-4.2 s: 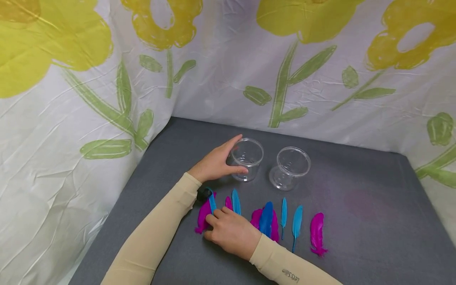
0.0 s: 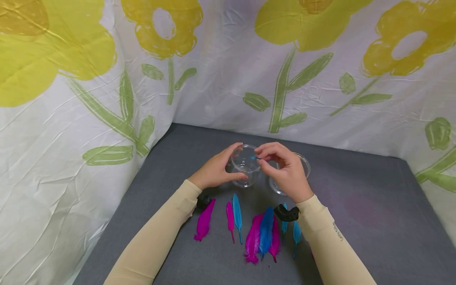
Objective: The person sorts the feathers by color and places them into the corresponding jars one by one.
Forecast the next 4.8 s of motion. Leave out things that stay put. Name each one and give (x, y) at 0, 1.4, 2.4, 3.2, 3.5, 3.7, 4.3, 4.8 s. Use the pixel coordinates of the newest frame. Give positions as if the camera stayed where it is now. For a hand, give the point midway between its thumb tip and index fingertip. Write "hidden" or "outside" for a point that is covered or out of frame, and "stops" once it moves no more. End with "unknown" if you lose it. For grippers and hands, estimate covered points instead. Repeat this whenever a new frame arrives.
slim light blue feather: (254, 158) (245, 167) stops
slim light blue feather: (237, 215) (237, 215) (236, 206) stops
right hand: (256, 161) (240, 190) (234, 232) (232, 231) stops

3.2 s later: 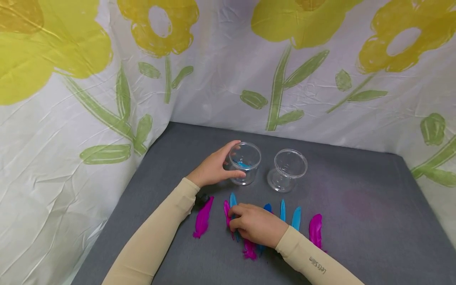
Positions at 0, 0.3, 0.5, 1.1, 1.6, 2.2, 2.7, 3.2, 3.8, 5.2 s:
slim light blue feather: (234, 201) (233, 202) (233, 202) (232, 203) (233, 201) (240, 193) (247, 198) (254, 170) (254, 157) (243, 168)
right hand: (231, 228) (230, 228) (229, 228) (228, 228) (229, 227) (234, 215) (243, 198) (256, 175) (254, 161) (240, 184)

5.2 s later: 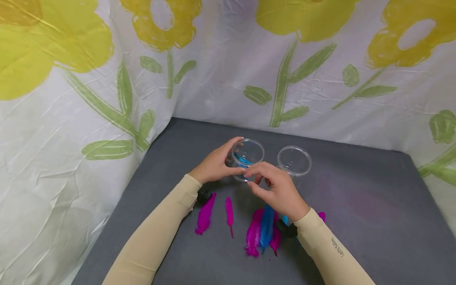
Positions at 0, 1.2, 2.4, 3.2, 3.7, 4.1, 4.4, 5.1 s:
broad blue feather: (267, 226) (270, 218) (271, 212) (254, 192) (260, 157) (254, 153) (252, 152) (248, 157)
right hand: (243, 181) (260, 248) (258, 236) (253, 198) (258, 163) (253, 157) (251, 156) (246, 154)

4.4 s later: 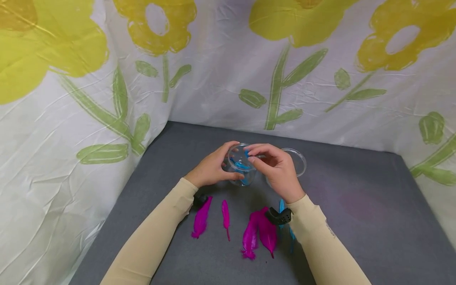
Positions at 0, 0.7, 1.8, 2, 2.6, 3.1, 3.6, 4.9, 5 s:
broad blue feather: (247, 154) (243, 159) (245, 171) stops
small thin light blue feather: (281, 207) (281, 207) (281, 207) (281, 207) (281, 207) (290, 211) stops
right hand: (246, 158) (241, 157) (252, 175) (261, 190) (276, 221) (276, 232) (279, 232) stops

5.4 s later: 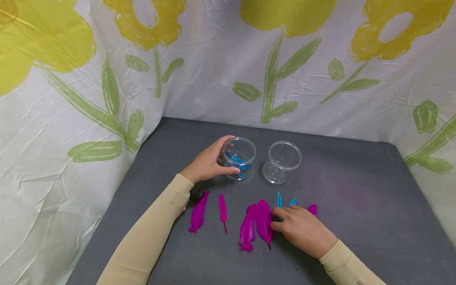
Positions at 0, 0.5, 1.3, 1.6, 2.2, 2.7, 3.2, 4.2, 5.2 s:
small thin light blue feather: (279, 201) (279, 201) (282, 198) (284, 190) (269, 197) (260, 180) (247, 161) (240, 159) (238, 160)
right hand: (277, 226) (274, 225) (275, 223) (274, 213) (265, 199) (255, 183) (250, 166) (240, 158) (243, 158)

